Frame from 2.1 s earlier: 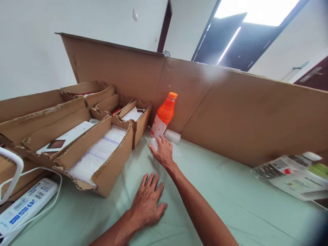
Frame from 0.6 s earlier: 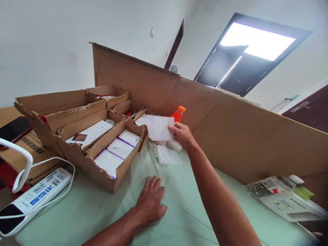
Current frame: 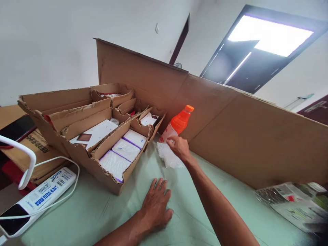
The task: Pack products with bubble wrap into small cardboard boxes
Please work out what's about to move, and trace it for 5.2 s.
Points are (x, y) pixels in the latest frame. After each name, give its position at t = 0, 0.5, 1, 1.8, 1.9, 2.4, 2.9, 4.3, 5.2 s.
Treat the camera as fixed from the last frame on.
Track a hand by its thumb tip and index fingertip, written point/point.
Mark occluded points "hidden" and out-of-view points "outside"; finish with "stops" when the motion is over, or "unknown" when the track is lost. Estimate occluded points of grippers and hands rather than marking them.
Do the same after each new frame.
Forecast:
folded bubble wrap piece: hidden hidden hidden hidden hidden hidden hidden (158, 146) (178, 143)
right hand: (167, 141)/(166, 140) (145, 125)/(143, 125) (141, 121)/(142, 120) (180, 157)/(178, 152) (178, 159)/(175, 154) (141, 108)/(139, 108) unknown

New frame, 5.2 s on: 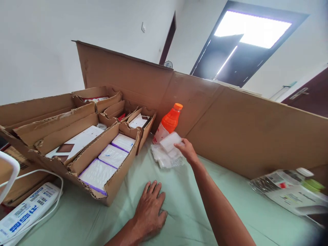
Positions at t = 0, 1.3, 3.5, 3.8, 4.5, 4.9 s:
crumpled bubble wrap sheet: hidden hidden (66, 121) (66, 100) (168, 153) (167, 153)
right hand: (175, 144)/(177, 138) (101, 123)/(100, 125) (67, 119)/(68, 117) (81, 89)/(77, 91) (173, 149)/(172, 145) (168, 131)/(164, 133)

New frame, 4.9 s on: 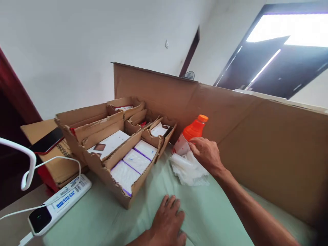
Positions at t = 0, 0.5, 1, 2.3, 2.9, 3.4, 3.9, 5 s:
small bubble wrap piece: (125, 108) (123, 108) (126, 103) (185, 167) hidden hidden hidden hidden
left hand: (188, 241)/(185, 218) (186, 225)/(186, 215) unknown
right hand: (190, 144)/(185, 145) (124, 105)/(125, 105) (131, 102)/(132, 102) (156, 123)/(153, 122) (139, 129)/(140, 126) (146, 122)/(148, 119) (149, 119)/(150, 117) (210, 178)/(206, 177)

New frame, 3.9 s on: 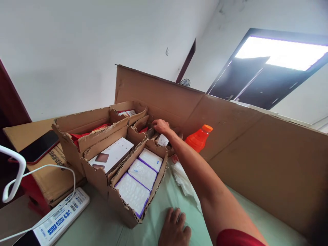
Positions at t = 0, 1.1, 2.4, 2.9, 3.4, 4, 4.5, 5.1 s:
cardboard box of purple-edged white packs: (138, 182) (138, 182) (138, 182) (140, 190) outside outside (265, 218) (256, 207)
rectangular bubble wrap sheet: hidden (203, 199) (194, 172) (198, 173) stops
left hand: outside/(188, 232) outside/(190, 237) outside/(195, 231) (151, 200)/(157, 180) unknown
right hand: (152, 125)/(153, 123) (216, 191)/(211, 189) (201, 174)/(198, 168) outside outside outside outside/(283, 245) (271, 245)/(269, 233)

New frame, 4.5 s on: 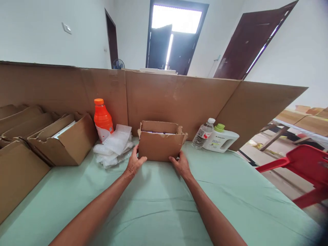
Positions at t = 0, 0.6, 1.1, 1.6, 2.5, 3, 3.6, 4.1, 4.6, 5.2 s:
cardboard box of purple-edged white packs: (160, 142) (158, 139) (153, 153) (150, 160) stops
rectangular bubble wrap sheet: (118, 140) (118, 140) (118, 140) (114, 143) (88, 234) (63, 231) (66, 229) (80, 219) (101, 243) outside
left hand: (146, 157)/(141, 144) (143, 161)/(139, 147) (135, 188)/(128, 167) (104, 156)/(100, 145) outside/(63, 241) (73, 211)/(73, 185) (84, 213)/(88, 192) outside/(34, 226) outside outside
right hand: (170, 157)/(173, 151) (167, 155)/(169, 150) (165, 169)/(168, 165) (167, 175)/(169, 167) (166, 175)/(166, 168) (164, 191)/(167, 177) (168, 189)/(168, 183) (101, 207)/(100, 191) outside/(98, 244) (127, 236)/(126, 232)

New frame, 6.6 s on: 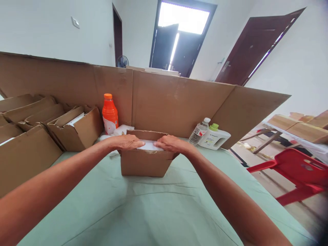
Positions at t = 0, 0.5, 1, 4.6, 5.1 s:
cardboard box of purple-edged white packs: (147, 156) (146, 155) (147, 197) (217, 156) (217, 156)
cardboard box holding a white product carton: (77, 128) (77, 128) (77, 128) hidden (59, 207)
rectangular bubble wrap sheet: (149, 145) (147, 145) (147, 191) hidden hidden
right hand: (157, 141)/(161, 147) (165, 165)/(166, 155) outside/(187, 188) (123, 155)/(119, 153) (117, 181)/(111, 175)

